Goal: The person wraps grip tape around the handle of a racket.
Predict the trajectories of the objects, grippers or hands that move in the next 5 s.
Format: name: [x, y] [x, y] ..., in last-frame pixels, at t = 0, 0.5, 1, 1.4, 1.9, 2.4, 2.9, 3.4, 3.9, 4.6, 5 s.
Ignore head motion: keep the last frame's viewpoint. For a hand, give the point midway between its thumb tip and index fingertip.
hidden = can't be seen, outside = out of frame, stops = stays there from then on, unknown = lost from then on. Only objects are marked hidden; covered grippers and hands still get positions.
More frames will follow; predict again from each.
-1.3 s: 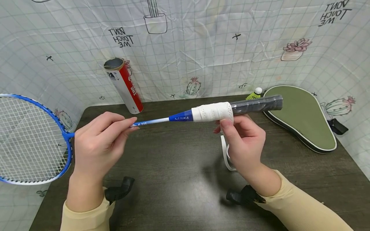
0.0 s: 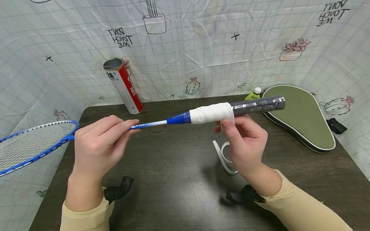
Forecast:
left hand: [145, 125] [144, 125] [145, 124] [143, 127] [144, 125] [143, 127] [145, 128] [144, 129] [146, 135] [145, 127] [147, 129]

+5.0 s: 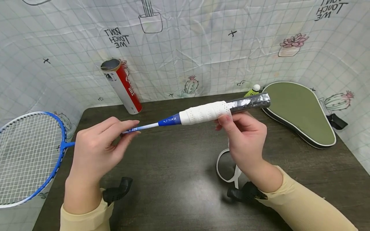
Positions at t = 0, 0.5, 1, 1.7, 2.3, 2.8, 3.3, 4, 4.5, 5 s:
blue and white badminton racket: [137, 129] [135, 127] [134, 129] [134, 129] [134, 126] [133, 125] [132, 125] [131, 122] [130, 126] [129, 127]
left hand: [145, 128] [144, 127] [142, 128] [144, 128] [140, 125] [140, 124] [138, 124] [139, 120] [137, 124] [138, 126]

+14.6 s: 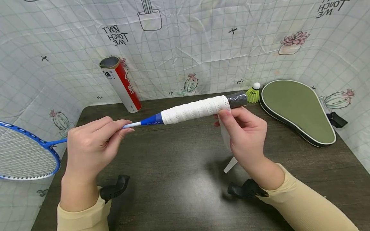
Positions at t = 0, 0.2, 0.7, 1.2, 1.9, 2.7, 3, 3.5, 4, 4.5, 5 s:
left hand: [137, 126] [137, 126] [135, 126] [136, 119] [134, 122] [135, 124] [134, 122] [131, 124] [131, 120] [132, 122] [135, 121]
right hand: [225, 115] [225, 116] [226, 115] [227, 114] [229, 115] [227, 114] [227, 115] [230, 113] [232, 114] [233, 113] [235, 112]

